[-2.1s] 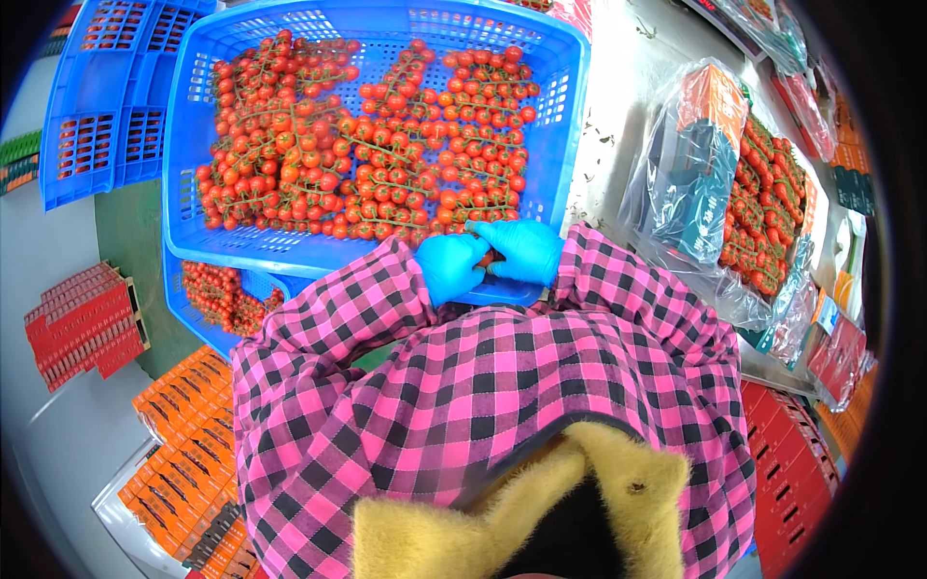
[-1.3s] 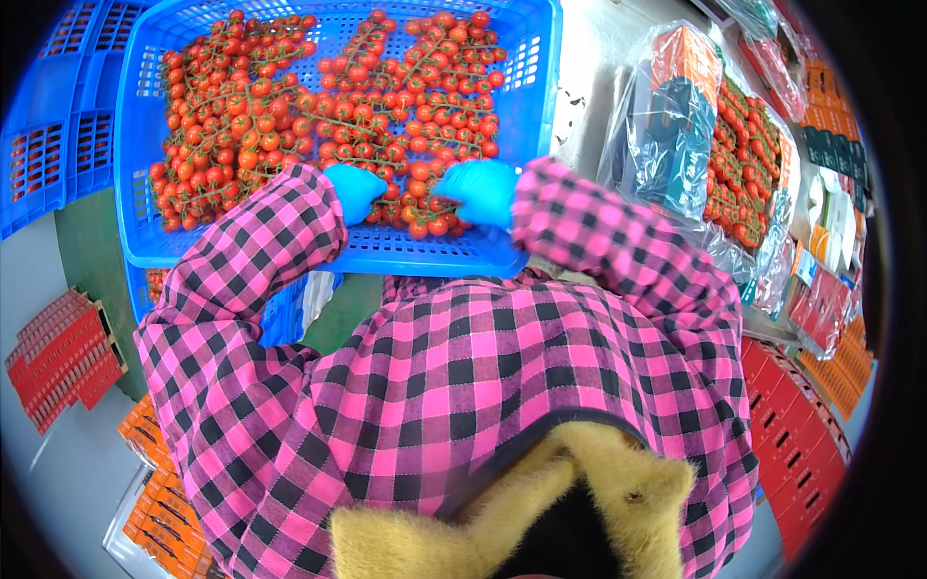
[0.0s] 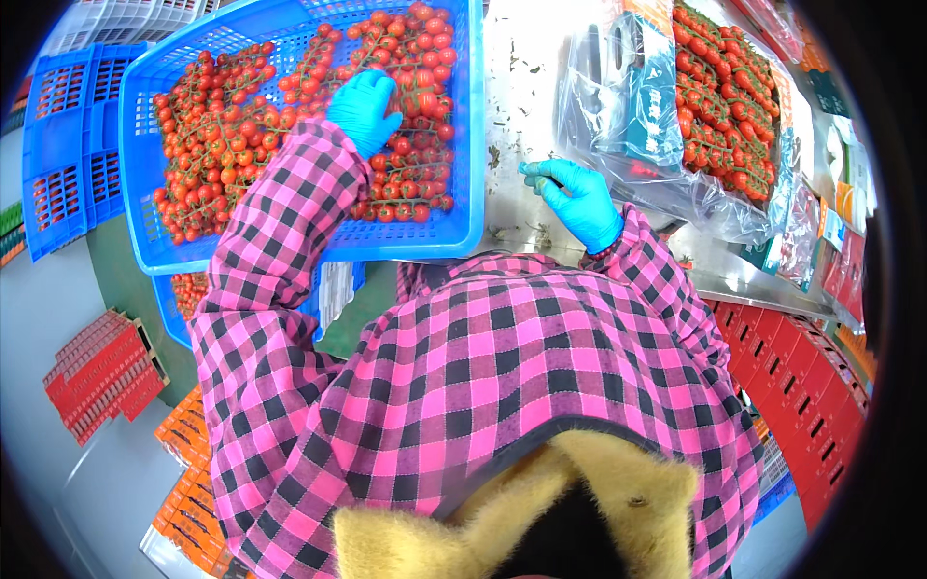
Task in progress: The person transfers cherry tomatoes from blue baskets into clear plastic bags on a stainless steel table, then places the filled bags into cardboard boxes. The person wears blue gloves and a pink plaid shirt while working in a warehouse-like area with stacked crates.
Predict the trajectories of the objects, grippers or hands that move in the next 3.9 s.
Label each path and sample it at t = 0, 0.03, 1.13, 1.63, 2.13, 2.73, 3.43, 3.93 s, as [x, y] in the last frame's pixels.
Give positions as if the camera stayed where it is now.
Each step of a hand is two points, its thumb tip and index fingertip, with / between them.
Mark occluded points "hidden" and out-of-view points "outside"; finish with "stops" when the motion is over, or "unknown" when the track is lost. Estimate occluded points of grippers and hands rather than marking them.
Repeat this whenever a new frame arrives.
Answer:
cherry tomato bunch: [388, 98] [386, 100] [339, 145] [407, 108] [359, 101] [308, 127] [601, 39] hidden
red-handled pruning shears: hidden hidden [645, 246] [636, 255] [541, 225] [433, 184] [573, 248] [621, 243]
left hand: [398, 108]/[389, 102] [395, 121]/[387, 115] [311, 141]/[344, 113] [336, 114]/[397, 78] [339, 115]/[337, 89] [310, 130]/[287, 105] [619, 55]/[619, 7] [651, 38]/[652, 15]
right hand: [539, 185]/[526, 169] [542, 186]/[529, 170] [657, 258]/[655, 228] [648, 272]/[649, 260] [525, 254]/[495, 233] [409, 187]/[405, 198] [582, 262]/[573, 242] [665, 282]/[659, 272]

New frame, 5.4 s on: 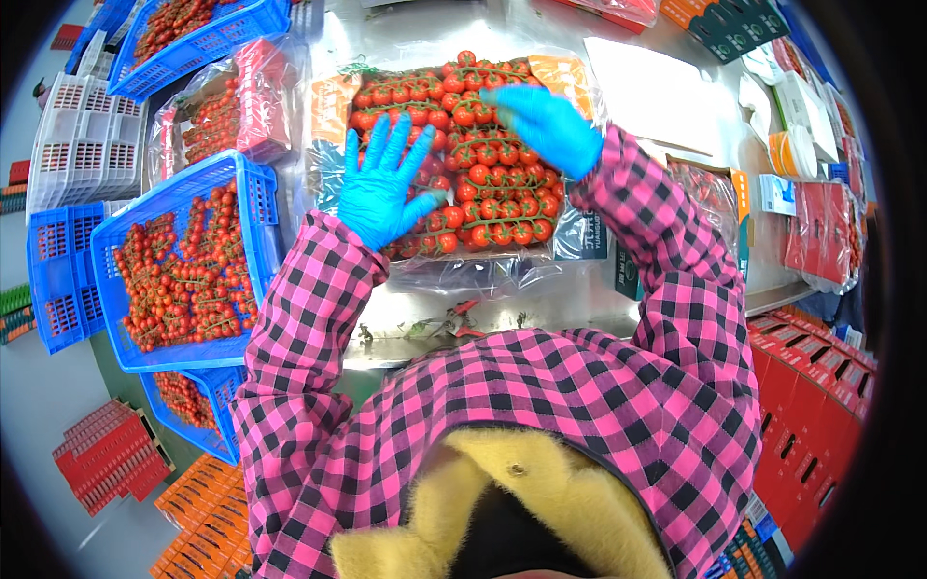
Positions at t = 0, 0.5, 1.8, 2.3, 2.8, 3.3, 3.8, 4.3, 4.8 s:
clear plastic liner bag: [456, 166] [456, 166] [458, 166] [459, 132] [461, 147] [453, 154] [460, 175] [453, 215] [492, 176]
left hand: [431, 196]/[421, 135] [470, 218]/[454, 167] [377, 68]/[366, 74] [320, 16]/[326, 10] [439, 92]/[435, 64] [400, 101]/[387, 64] [285, 197]/[290, 190] [280, 289]/[273, 257] [474, 209]/[470, 152]
right hand: [503, 124]/[486, 103] [508, 196]/[501, 178] [513, 52]/[507, 56] [587, 18]/[579, 11] [468, 77]/[468, 64] [486, 81]/[494, 47] [642, 205]/[634, 201] [651, 276]/[652, 263] [562, 181]/[556, 156]

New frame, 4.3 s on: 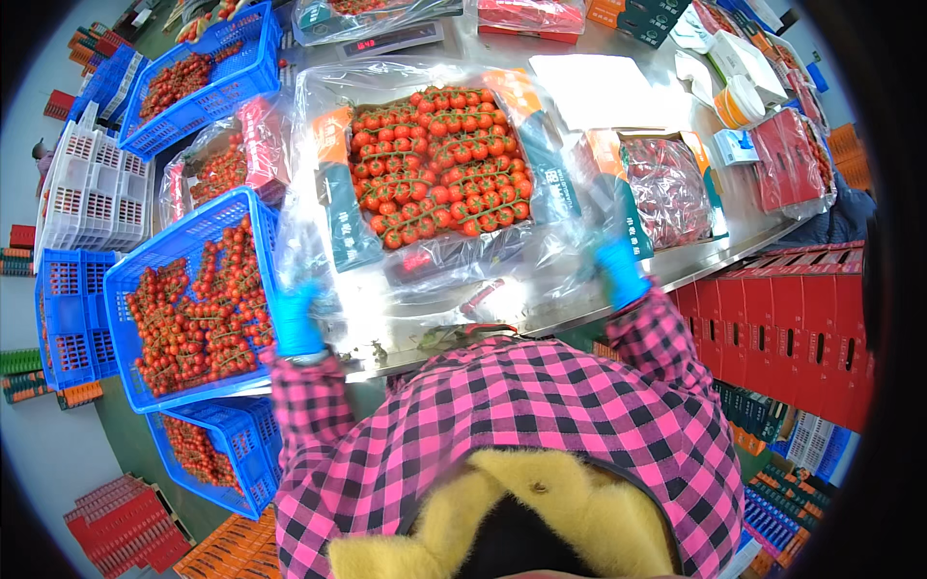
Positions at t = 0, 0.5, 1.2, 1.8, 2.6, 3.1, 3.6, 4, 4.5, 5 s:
orange and teal box of tomatoes: [439, 166] [439, 166] [439, 166] [439, 166] [439, 166] [439, 166] [439, 166] [439, 166] [445, 162] [470, 157]
clear plastic liner bag: [439, 195] [466, 165] [432, 161] [434, 161] [426, 168] [432, 157] [443, 152] [439, 154] [440, 153] [466, 161]
left hand: [294, 291]/[285, 267] [457, 195]/[444, 149] [266, 182]/[255, 167] [499, 174]/[512, 155] [471, 144]/[466, 116] [418, 185]/[402, 172] [350, 184]/[319, 161] [359, 192]/[315, 179] [340, 187]/[336, 185] [333, 159]/[347, 152]
right hand: [629, 218]/[627, 209] [526, 157]/[516, 138] [437, 206]/[402, 195] [546, 142]/[557, 126] [520, 196]/[526, 181] [331, 199]/[311, 183] [386, 192]/[371, 182] [380, 209]/[369, 187] [391, 221]/[374, 212] [561, 130]/[556, 141]

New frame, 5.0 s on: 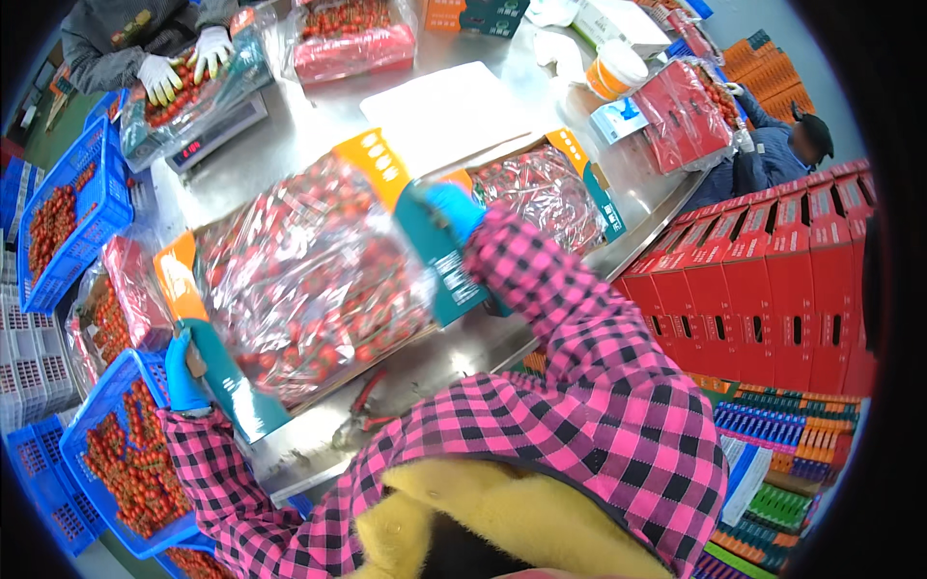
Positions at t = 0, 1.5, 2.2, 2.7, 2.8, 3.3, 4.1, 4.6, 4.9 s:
orange and teal box of tomatoes: [311, 278] [557, 215] [564, 198] stops
clear plastic liner bag: [311, 278] [532, 195] [587, 177] stops
empty orange and teal cardboard box: hidden [626, 369] [595, 411] [397, 440] [290, 402] [296, 323] stops
left hand: [180, 331]/[189, 317] [475, 219]/[485, 232] [546, 461]/[542, 427] [324, 520]/[296, 480] [246, 477]/[221, 439] [222, 421]/[193, 405] [372, 529]/[362, 524] [391, 505]/[381, 501] [402, 502]/[393, 497]
right hand: [415, 191]/[414, 203] [528, 357]/[543, 341] [557, 435]/[564, 426] [464, 474]/[449, 466] [405, 426]/[385, 417] [357, 451]/[348, 444] [382, 393]/[375, 386] [356, 367]/[351, 359] [328, 328]/[323, 321]

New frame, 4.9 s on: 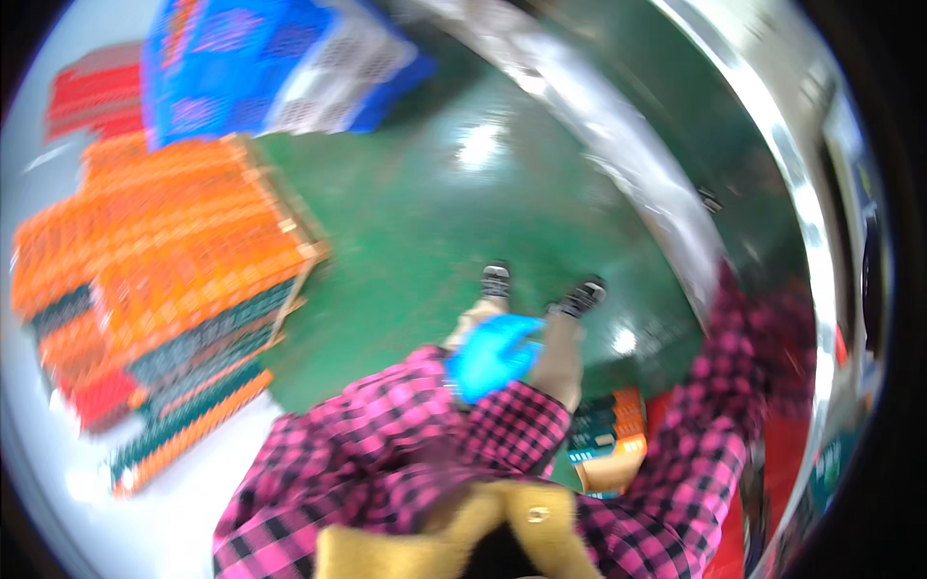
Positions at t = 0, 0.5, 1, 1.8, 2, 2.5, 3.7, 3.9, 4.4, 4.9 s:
clear plastic liner bag: hidden hidden [601, 296] [132, 411] [139, 319] [103, 229] hidden hidden [852, 222] hidden
left hand: [535, 344]/[541, 323] [565, 358]/[571, 333] [560, 265]/[572, 264] [19, 291]/[3, 266] unknown
right hand: [753, 190]/[756, 181] [753, 201]/[757, 195] [482, 454]/[496, 433] unknown

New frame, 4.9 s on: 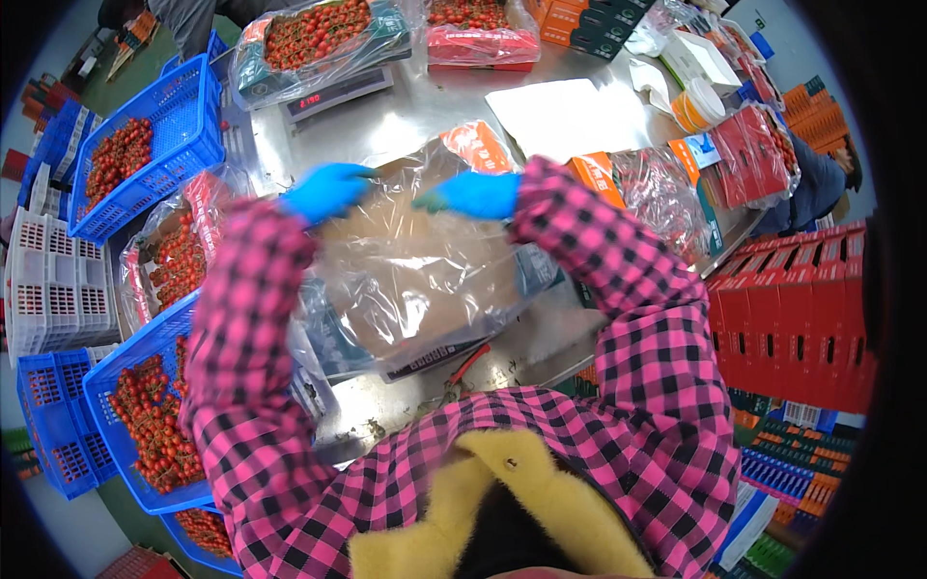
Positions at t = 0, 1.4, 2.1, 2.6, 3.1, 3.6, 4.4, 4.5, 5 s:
white paper sheet: hidden hidden hidden [551, 370] [600, 365] [417, 232] [411, 253] [407, 254] [302, 352]
left hand: [354, 193]/[360, 173] [398, 301]/[397, 249] [507, 445]/[506, 440] [527, 394]/[521, 385] [479, 317]/[476, 282] [409, 234]/[374, 201] [333, 279]/[321, 269] [264, 351]/[255, 345] [203, 409]/[202, 407]
right hand: [445, 202]/[434, 203] [426, 214]/[419, 191] [528, 350]/[532, 355] [540, 345]/[540, 351] [547, 332]/[550, 291] [411, 251]/[416, 227] [469, 260]/[478, 253] [475, 284]/[482, 276] [235, 365]/[214, 353]

